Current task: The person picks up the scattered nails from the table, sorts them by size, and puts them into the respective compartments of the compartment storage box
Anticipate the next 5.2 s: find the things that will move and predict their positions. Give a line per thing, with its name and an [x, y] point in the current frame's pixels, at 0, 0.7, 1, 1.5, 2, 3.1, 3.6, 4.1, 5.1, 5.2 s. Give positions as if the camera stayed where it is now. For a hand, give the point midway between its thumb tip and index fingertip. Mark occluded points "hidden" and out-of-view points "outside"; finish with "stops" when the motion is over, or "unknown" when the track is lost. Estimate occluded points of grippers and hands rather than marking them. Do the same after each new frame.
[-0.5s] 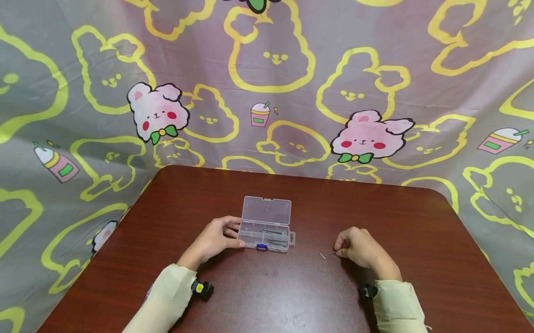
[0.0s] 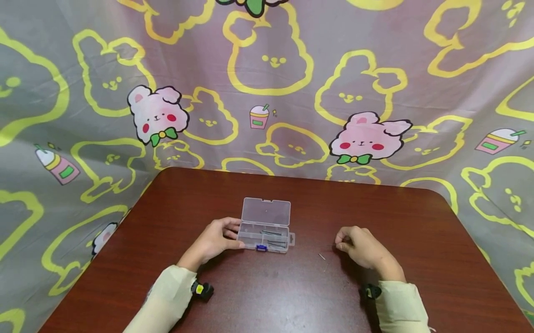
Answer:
long metal nail: [330, 246] [322, 233] [316, 233] [305, 229] [297, 231] [281, 233] [277, 236] [274, 242] hidden hidden
right hand: [339, 246] [329, 236] [322, 236] [313, 232] [303, 233] [287, 237] [284, 238] [282, 242] [284, 241] [288, 240]

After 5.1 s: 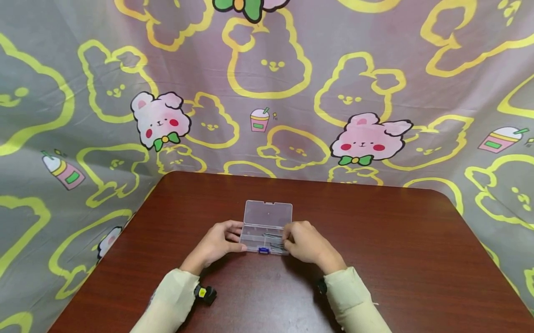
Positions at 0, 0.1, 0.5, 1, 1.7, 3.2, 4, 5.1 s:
short metal nail: [323, 259] [323, 259] [323, 259] [323, 259] [323, 259] [319, 258] [307, 243] [286, 236]
right hand: [285, 243] [289, 242] [303, 243] [312, 245] [321, 248] [322, 258] [309, 243] [287, 240]

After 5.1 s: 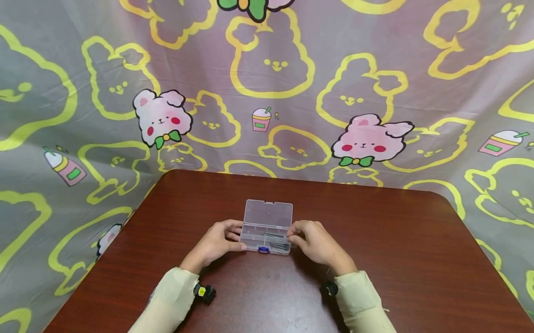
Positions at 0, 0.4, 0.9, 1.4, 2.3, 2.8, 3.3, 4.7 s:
short metal nail: [287, 236] [279, 235] [273, 235] [264, 236] [255, 240] hidden hidden hidden
right hand: [288, 239] [280, 238] [274, 239] [266, 238] [254, 242] [256, 242] [282, 245] [323, 264]

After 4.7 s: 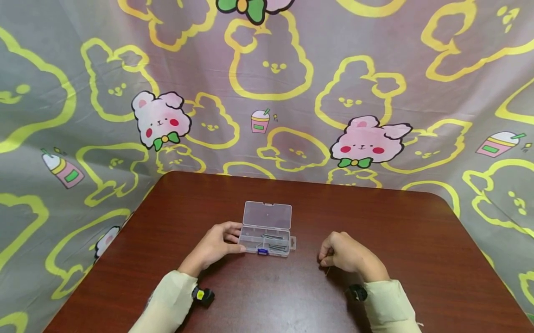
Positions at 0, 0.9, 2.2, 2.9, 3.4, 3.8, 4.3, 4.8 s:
short metal nail: [327, 270] [328, 269] [314, 241] [293, 235] [285, 230] [275, 234] [262, 241] [258, 243]
right hand: [322, 266] [330, 272] [316, 242] [294, 236] [286, 234] [276, 236] [263, 241] [257, 242]

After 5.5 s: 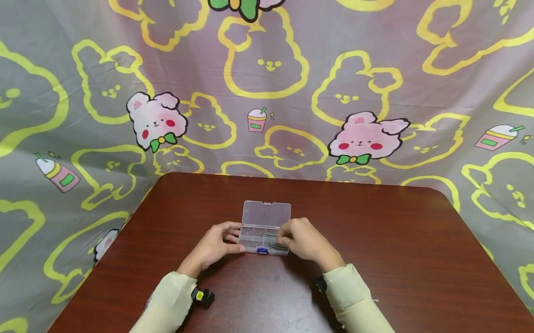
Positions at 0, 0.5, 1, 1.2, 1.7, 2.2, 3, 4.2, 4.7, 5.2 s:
short metal nail: hidden hidden hidden hidden hidden [345, 284] [334, 270] [303, 246] [289, 238] [274, 235]
right hand: [278, 242] [298, 252] [320, 264] [327, 271] [343, 287] [349, 291] [341, 275] [306, 247] [292, 240] [277, 238]

